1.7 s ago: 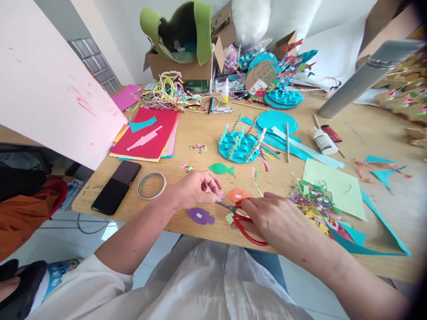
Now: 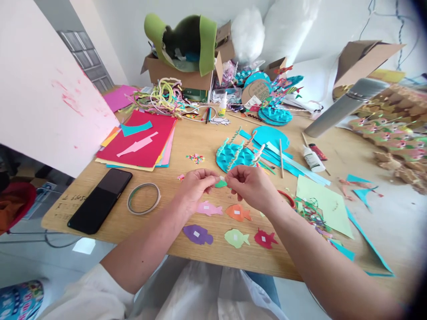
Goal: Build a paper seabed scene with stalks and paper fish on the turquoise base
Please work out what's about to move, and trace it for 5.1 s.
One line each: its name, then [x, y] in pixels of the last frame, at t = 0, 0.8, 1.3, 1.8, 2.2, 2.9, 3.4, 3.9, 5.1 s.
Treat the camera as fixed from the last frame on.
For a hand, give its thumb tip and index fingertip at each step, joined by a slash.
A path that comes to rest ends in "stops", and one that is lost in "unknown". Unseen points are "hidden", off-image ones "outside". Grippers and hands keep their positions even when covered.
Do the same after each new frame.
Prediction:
left hand: [221, 179]/[218, 179] [202, 183]/[213, 180] [203, 183]/[212, 181] [203, 185]/[212, 183] [208, 187]/[217, 187] [210, 188]/[217, 186] [208, 186]/[215, 187] [213, 198]/[222, 186] [225, 233]/[237, 232]
right hand: [226, 181]/[228, 184] [221, 181]/[221, 184] [223, 183]/[221, 186] [222, 181]/[220, 186] [222, 182]/[222, 189] [227, 182]/[223, 181] [224, 190]/[221, 189] [248, 209]/[236, 203] [244, 283]/[241, 240]

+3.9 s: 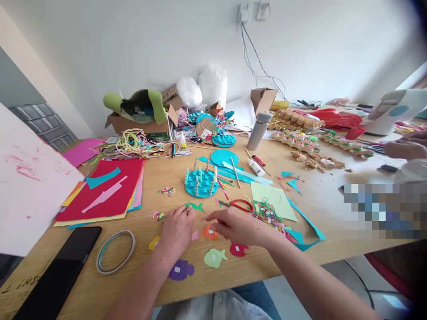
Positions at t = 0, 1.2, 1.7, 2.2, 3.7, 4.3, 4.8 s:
left hand: [188, 225]/[194, 211] [200, 255]/[211, 250] [202, 274]/[213, 268] [189, 256]/[189, 240] [160, 256]/[162, 241] [160, 262]/[164, 247] [156, 265]/[161, 251]
right hand: [213, 224]/[205, 222] [225, 300]/[217, 256] [218, 269]/[210, 252] [207, 257]/[209, 233] [183, 221]/[188, 211] [187, 251]/[181, 231] [176, 294]/[171, 272]

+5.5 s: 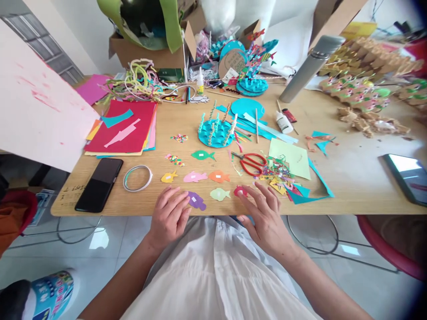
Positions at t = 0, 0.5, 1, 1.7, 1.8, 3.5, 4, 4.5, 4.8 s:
left hand: [186, 208]/[193, 200] [183, 204]/[187, 200] [181, 202]/[186, 197] [247, 210]/[242, 202] [246, 210]/[242, 203] [242, 206]/[241, 201] [244, 209]/[244, 198] stops
right hand: [236, 216]/[235, 194] [245, 203]/[237, 196] [243, 207]/[239, 189] [253, 205]/[244, 192] [251, 208]/[240, 192] [275, 99]/[271, 99] [309, 185]/[302, 184] [254, 194]/[250, 196] [251, 194]/[247, 197]

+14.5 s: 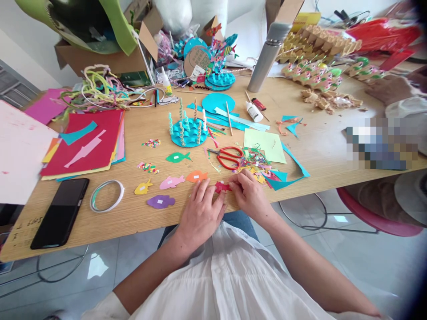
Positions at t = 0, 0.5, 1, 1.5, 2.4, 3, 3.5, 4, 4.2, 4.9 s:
left hand: [223, 206]/[224, 193] [223, 206]/[224, 193] [207, 210]/[212, 197] [204, 217]/[203, 202] stops
right hand: [233, 182]/[231, 187] [268, 172]/[262, 172] [251, 176]/[249, 179] [210, 193]/[206, 199] [206, 197]/[203, 203] stops

